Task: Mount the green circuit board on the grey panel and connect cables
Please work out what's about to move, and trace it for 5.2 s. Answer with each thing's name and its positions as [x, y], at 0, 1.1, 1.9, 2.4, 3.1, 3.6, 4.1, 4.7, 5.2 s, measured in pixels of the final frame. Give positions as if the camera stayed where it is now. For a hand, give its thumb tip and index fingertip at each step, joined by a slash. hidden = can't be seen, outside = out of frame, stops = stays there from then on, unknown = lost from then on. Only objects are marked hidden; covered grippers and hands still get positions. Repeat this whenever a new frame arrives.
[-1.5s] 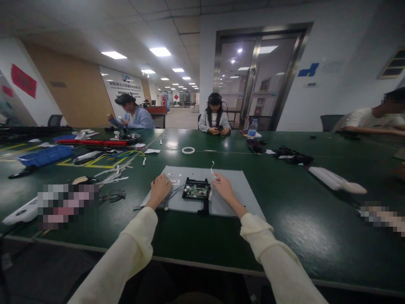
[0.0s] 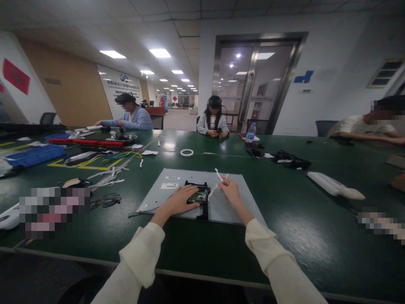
green circuit board in black bracket: [198, 195] [198, 195] [198, 195] [198, 195] [198, 195] [197, 197] [209, 191] [204, 193] [201, 195]
white tape strip: [218, 175] [228, 170] [211, 166] [210, 164] [221, 165] [243, 166] [243, 173] [239, 175] [234, 174]
white tape strip: [212, 193] [215, 190] [213, 193] [211, 194] [213, 190] [230, 182] [228, 182] [224, 183] [216, 181]
grey cable bundle: [144, 212] [144, 212] [144, 212] [144, 212] [144, 212] [144, 212] [165, 198] [170, 200] [170, 200]
left hand: [198, 205]/[200, 191] [198, 205]/[200, 190] [198, 205]/[200, 190] [198, 205]/[199, 190] [198, 204]/[199, 190] [198, 205]/[199, 191] [211, 199]/[211, 184] [204, 203]/[198, 185] [202, 200]/[195, 182]
right hand: [219, 183]/[219, 179] [224, 179]/[228, 172] [216, 193]/[214, 177] [210, 195]/[212, 176] [225, 186]/[222, 171] [240, 184]/[242, 171] [237, 185]/[242, 174] [232, 186]/[237, 176] [224, 184]/[231, 174]

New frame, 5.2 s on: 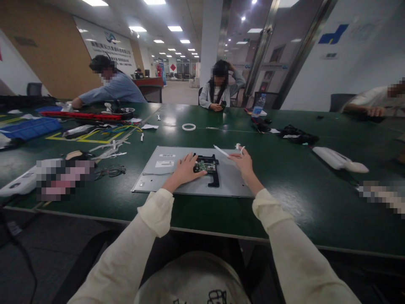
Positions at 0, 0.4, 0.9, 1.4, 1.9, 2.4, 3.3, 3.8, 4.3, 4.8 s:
white tape strip: [239, 148] [221, 146] [219, 148] [221, 148] [223, 147] [224, 146] [225, 151] [223, 153] [222, 150] [223, 157]
white tape strip: [222, 152] [209, 160] [206, 161] [206, 160] [207, 157] [207, 158] [209, 163] [211, 163] [209, 168] [215, 174]
left hand: [206, 171]/[199, 155] [208, 152]/[209, 149] [200, 161]/[200, 163] [197, 158]/[197, 162] [197, 154]/[197, 162] [197, 157]/[197, 162] [202, 160]/[203, 161] [206, 164]/[210, 164] [206, 157]/[212, 170] [213, 171]/[207, 181]
right hand: [228, 157]/[236, 147] [217, 161]/[220, 148] [215, 161]/[219, 150] [216, 159]/[221, 150] [218, 157]/[223, 150] [219, 158]/[224, 149] [220, 154]/[218, 150] [216, 161]/[217, 154] [218, 164]/[221, 150] [223, 171]/[223, 157]

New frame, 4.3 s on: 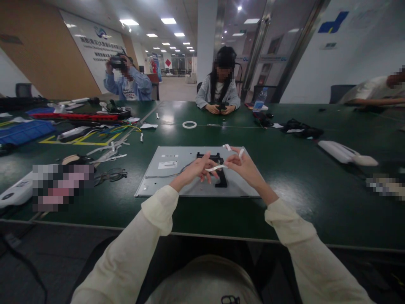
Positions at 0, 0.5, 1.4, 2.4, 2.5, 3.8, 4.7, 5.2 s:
white tape strip: [229, 149] [230, 155] [230, 160] [228, 170] [228, 170] [219, 158] stops
white tape strip: [216, 168] [222, 174] [221, 178] stops
left hand: [213, 157]/[219, 170] [220, 171]/[214, 182] [215, 178]/[206, 180] [220, 170]/[225, 172] [220, 172]/[221, 176] [215, 147]/[214, 149] [214, 153]/[212, 149] [211, 151]/[211, 149]
right hand: [226, 163]/[228, 149] [230, 171]/[229, 156] [228, 174]/[231, 159] [231, 171]/[230, 173] [232, 169]/[231, 175] [227, 164]/[229, 171] [224, 165]/[228, 170] [227, 167]/[229, 172]

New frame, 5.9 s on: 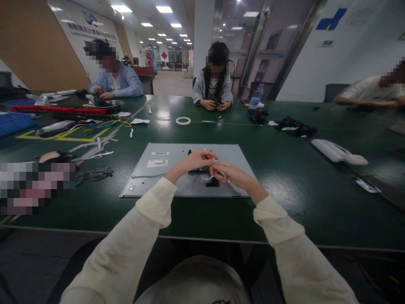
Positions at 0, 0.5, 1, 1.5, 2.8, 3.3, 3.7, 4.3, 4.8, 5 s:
white tape roll: [183, 121] [183, 121] [183, 121] [183, 121] [183, 121] [183, 121] [183, 121] [185, 119] [186, 124] [189, 126]
white tape strip: [214, 162] [211, 158] [209, 156] [208, 154] [207, 155] [207, 155] [204, 151] [211, 150] stops
left hand: [218, 163]/[219, 162] [212, 157]/[209, 159] [207, 152]/[206, 158] [204, 158]/[201, 162] [145, 131]/[144, 126] [138, 141]/[117, 135] [172, 138]/[174, 132] [184, 125]/[185, 123] [188, 127]/[187, 127] [191, 125]/[190, 127]
right hand: [211, 166]/[212, 175] [214, 161]/[212, 170] [214, 159]/[215, 168] [213, 162]/[214, 167] [216, 158]/[211, 159] [211, 163]/[208, 165] [208, 164]/[199, 164] [221, 149]/[217, 154] stops

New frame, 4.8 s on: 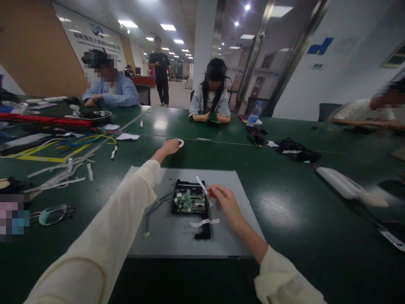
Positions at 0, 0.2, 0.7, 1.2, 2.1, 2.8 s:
white tape roll: [178, 144] [180, 150] [192, 203] [192, 214] [194, 214] [198, 206]
left hand: [180, 147]/[180, 147] [183, 148]/[182, 150] [178, 204]/[182, 200] [181, 211]/[182, 209] [185, 212]/[191, 187] [183, 203]/[186, 199]
right hand: [212, 188]/[207, 192] [212, 189]/[208, 189] [208, 196]/[203, 192] [207, 209]/[203, 203] [200, 212]/[197, 206] [204, 203]/[205, 199]

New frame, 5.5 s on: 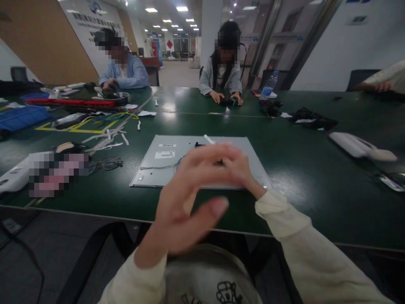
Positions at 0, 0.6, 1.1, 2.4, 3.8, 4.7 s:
white tape roll: hidden [218, 153] [224, 152] [232, 150] [226, 144] [225, 148]
left hand: [217, 195]/[239, 171] [203, 142]/[203, 145] [193, 133]/[194, 137] [192, 134]/[193, 137] [213, 154]/[213, 151] [214, 159]/[213, 159]

